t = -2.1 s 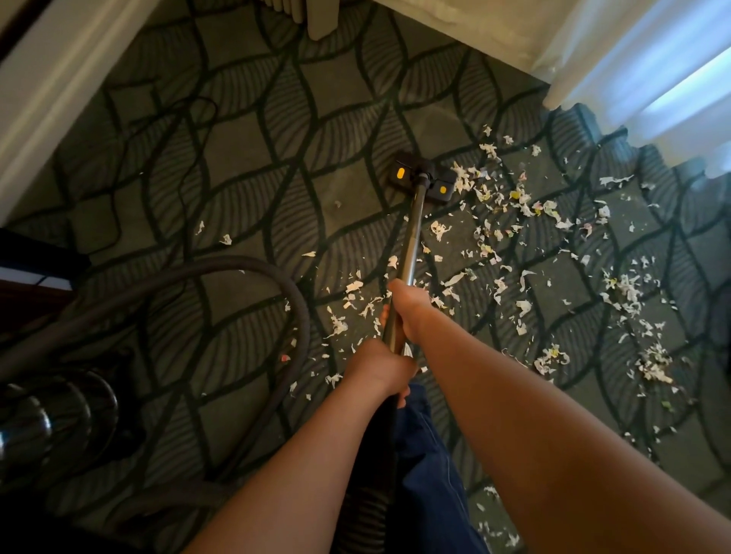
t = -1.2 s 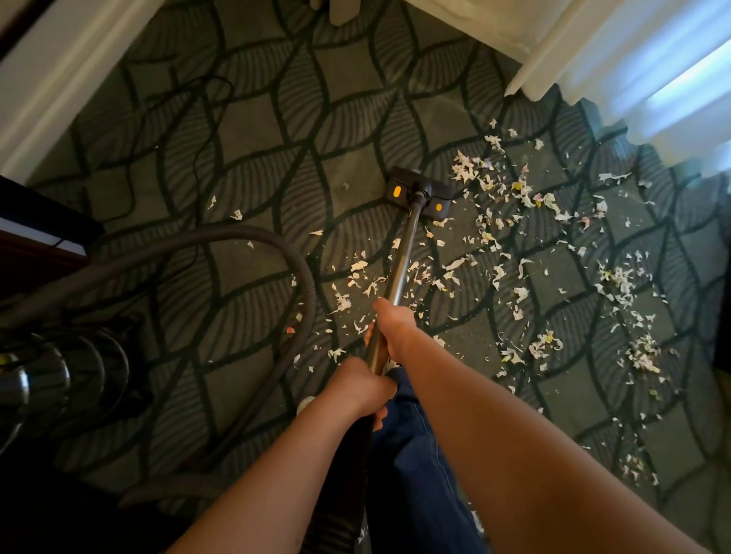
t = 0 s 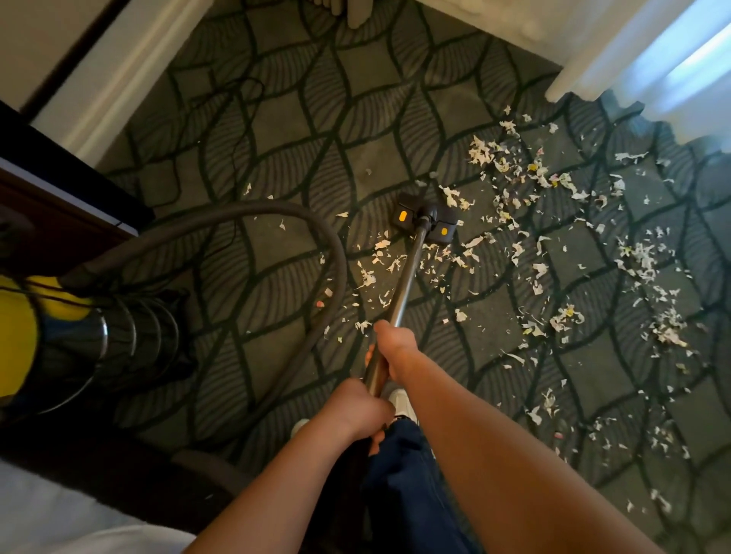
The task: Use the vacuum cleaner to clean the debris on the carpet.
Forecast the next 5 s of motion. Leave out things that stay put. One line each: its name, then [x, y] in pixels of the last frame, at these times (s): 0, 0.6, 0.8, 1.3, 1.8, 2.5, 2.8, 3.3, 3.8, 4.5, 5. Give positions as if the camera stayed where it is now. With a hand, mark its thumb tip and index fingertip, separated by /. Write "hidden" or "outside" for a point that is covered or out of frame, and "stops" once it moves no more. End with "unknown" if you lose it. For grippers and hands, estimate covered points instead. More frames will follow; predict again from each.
metal vacuum wand with black floor head: [400, 303] [357, 344] [346, 360] [332, 390] [353, 365] [416, 278] [426, 273] [419, 272] [403, 283] [398, 319] [454, 288]
left hand: [381, 415]/[381, 418] [324, 464]/[323, 470] [312, 481]/[310, 488] [294, 523]/[290, 526] [314, 496]/[313, 493] [408, 364]/[410, 370] [416, 367]/[417, 375] [414, 366]/[412, 372] [405, 377]/[404, 382] [395, 431]/[396, 439] [442, 376]/[443, 377]
right hand: [375, 328]/[373, 338] [339, 359]/[336, 370] [333, 371]/[331, 382] [314, 399]/[312, 407] [335, 373]/[334, 380] [401, 294]/[402, 305] [409, 293]/[408, 304] [401, 293]/[402, 305] [390, 301]/[391, 313] [383, 339]/[384, 349] [434, 302]/[434, 313]

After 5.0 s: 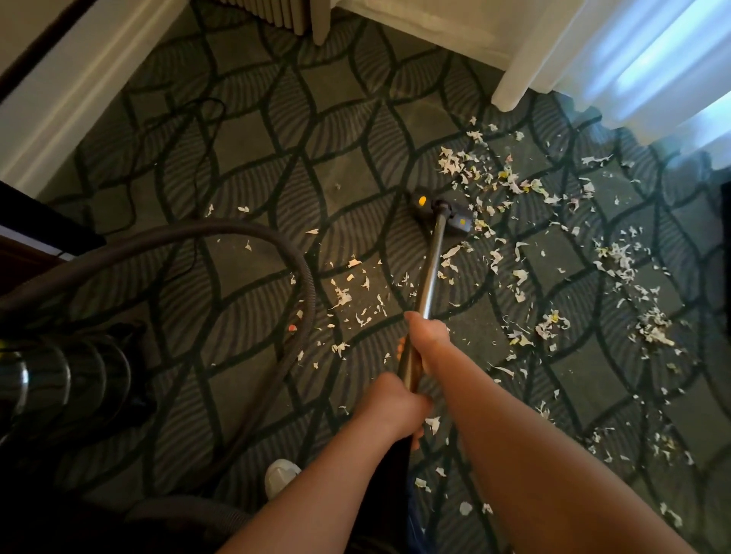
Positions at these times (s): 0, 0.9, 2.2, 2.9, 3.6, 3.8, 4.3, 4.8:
metal vacuum wand with black floor head: [426, 299] [421, 350] [321, 257] [373, 265] [480, 185] [510, 143] [528, 105] [529, 118]
left hand: [419, 403]/[419, 405] [400, 482]/[402, 489] [337, 362]/[337, 373] [418, 366]/[418, 370] [505, 274]/[507, 278] [534, 223]/[532, 227] [540, 161]/[537, 166] [543, 165]/[542, 167]
right hand: [406, 317]/[408, 329] [399, 372]/[399, 384] [309, 279]/[314, 294] [365, 298]/[369, 312] [462, 209]/[459, 222] [492, 171]/[492, 183] [509, 127]/[507, 140] [510, 140]/[507, 155]

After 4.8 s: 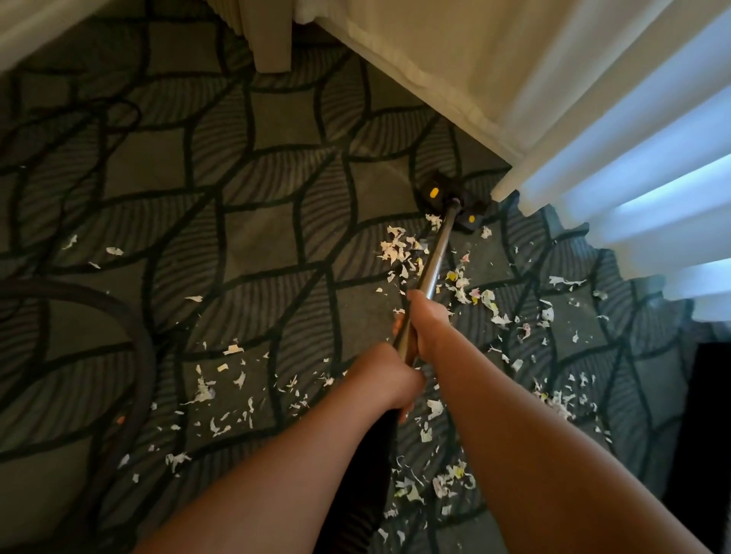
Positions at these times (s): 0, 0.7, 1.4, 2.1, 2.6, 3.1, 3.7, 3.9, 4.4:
metal vacuum wand with black floor head: [427, 286] [404, 323] [341, 371] [284, 430] [259, 482] [220, 542] [216, 542] [234, 494] [248, 470]
left hand: [408, 382]/[407, 383] [377, 444]/[374, 448] [293, 516]/[289, 524] outside outside outside outside outside outside
right hand: [407, 296]/[405, 309] [382, 338]/[379, 350] [322, 381]/[319, 390] [274, 428]/[272, 438] [246, 482]/[243, 492] [198, 545]/[200, 551] [196, 548]/outside [219, 489]/[213, 502] [233, 475]/[238, 483]

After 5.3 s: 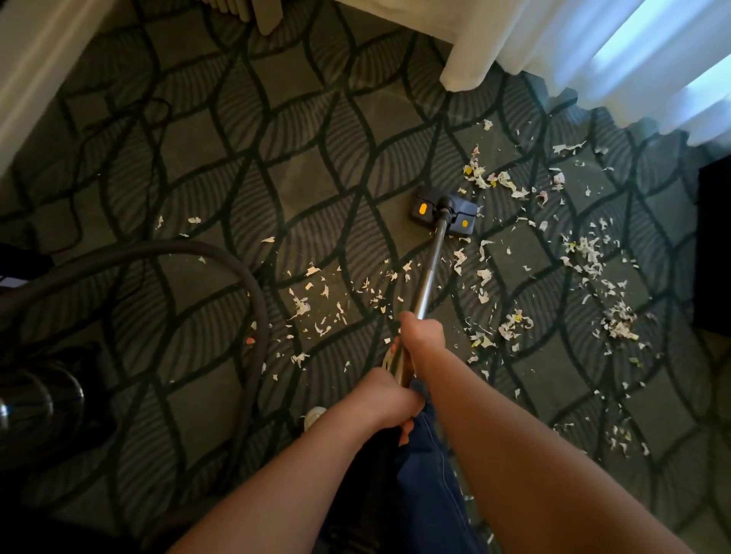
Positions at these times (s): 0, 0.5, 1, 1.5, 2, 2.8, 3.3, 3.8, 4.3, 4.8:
metal vacuum wand with black floor head: [423, 299] [431, 335] [468, 349] [433, 397] [382, 440] [319, 489] [378, 382] [443, 296] [472, 290] [502, 276]
left hand: [415, 401]/[414, 406] [422, 443]/[415, 456] [475, 477]/[475, 478] [419, 538]/[416, 543] outside outside [354, 519]/[351, 515] [453, 383]/[449, 391] [450, 301]/[448, 318] [510, 305]/[487, 306]
right hand: [403, 317]/[401, 328] [411, 349]/[410, 360] [443, 363]/[442, 376] [407, 413]/[402, 426] [359, 446]/[357, 454] [298, 493]/[297, 498] [356, 392]/[356, 400] [425, 305]/[423, 317] [459, 296]/[454, 315] [497, 328]/[488, 343]

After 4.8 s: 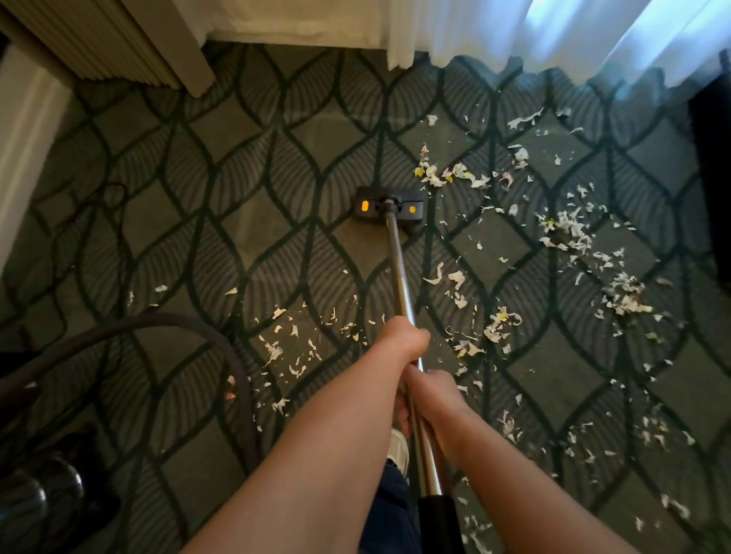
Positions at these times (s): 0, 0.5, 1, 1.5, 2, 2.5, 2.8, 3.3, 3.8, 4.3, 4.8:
metal vacuum wand with black floor head: [405, 303] [442, 191] [443, 118] [428, 132] [426, 137] [423, 183] [425, 216] [433, 243] [449, 242] [476, 211] [451, 242]
left hand: [424, 332]/[409, 333] [459, 214]/[441, 219] [454, 132]/[440, 141] [434, 150]/[425, 156] [432, 156]/[424, 164] [429, 203]/[422, 210] [431, 233]/[423, 240] [442, 258]/[429, 264] [457, 261]/[443, 266] [484, 232]/[470, 237] [456, 267]/[445, 269]
right hand: [395, 369]/[390, 386] [424, 243]/[424, 256] [422, 145]/[421, 157] [416, 152]/[408, 170] [412, 157]/[404, 178] [411, 209]/[403, 226] [414, 246]/[404, 266] [427, 277]/[421, 300] [445, 280]/[441, 300] [467, 241]/[457, 263] [430, 276]/[419, 297]

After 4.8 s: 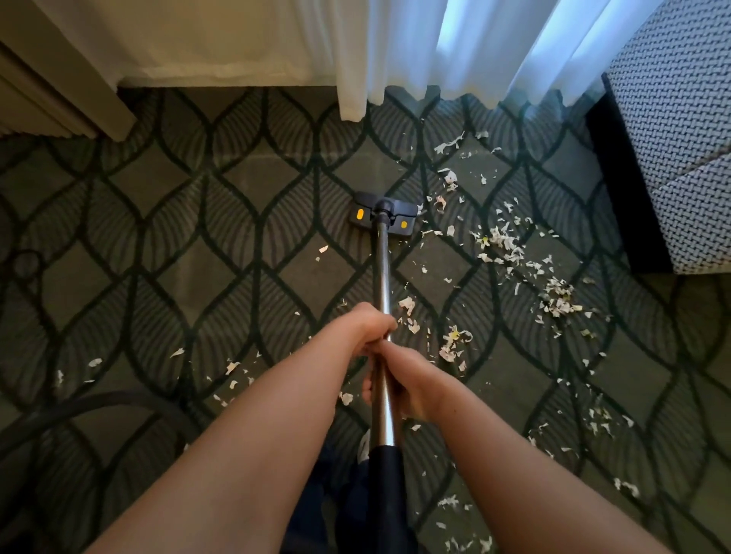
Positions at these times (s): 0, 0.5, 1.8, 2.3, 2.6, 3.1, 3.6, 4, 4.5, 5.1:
metal vacuum wand with black floor head: [383, 303] [337, 350] [326, 311] [391, 191] [430, 133] [429, 119] [421, 131] [414, 154] [400, 189] [385, 222]
left hand: [391, 324]/[383, 325] [341, 359]/[337, 371] [321, 398]/[318, 402] [394, 257]/[389, 251] [436, 192]/[433, 187] [439, 159]/[435, 159] [433, 173]/[430, 173] [425, 196]/[424, 196] [407, 238]/[408, 238] [391, 279]/[392, 278]
right hand: [363, 346]/[357, 365] [361, 367]/[349, 386] [319, 331]/[319, 334] [381, 206]/[380, 210] [419, 153]/[418, 159] [420, 134]/[420, 138] [414, 152]/[413, 156] [406, 175]/[406, 181] [392, 209]/[391, 213] [378, 243]/[379, 247]

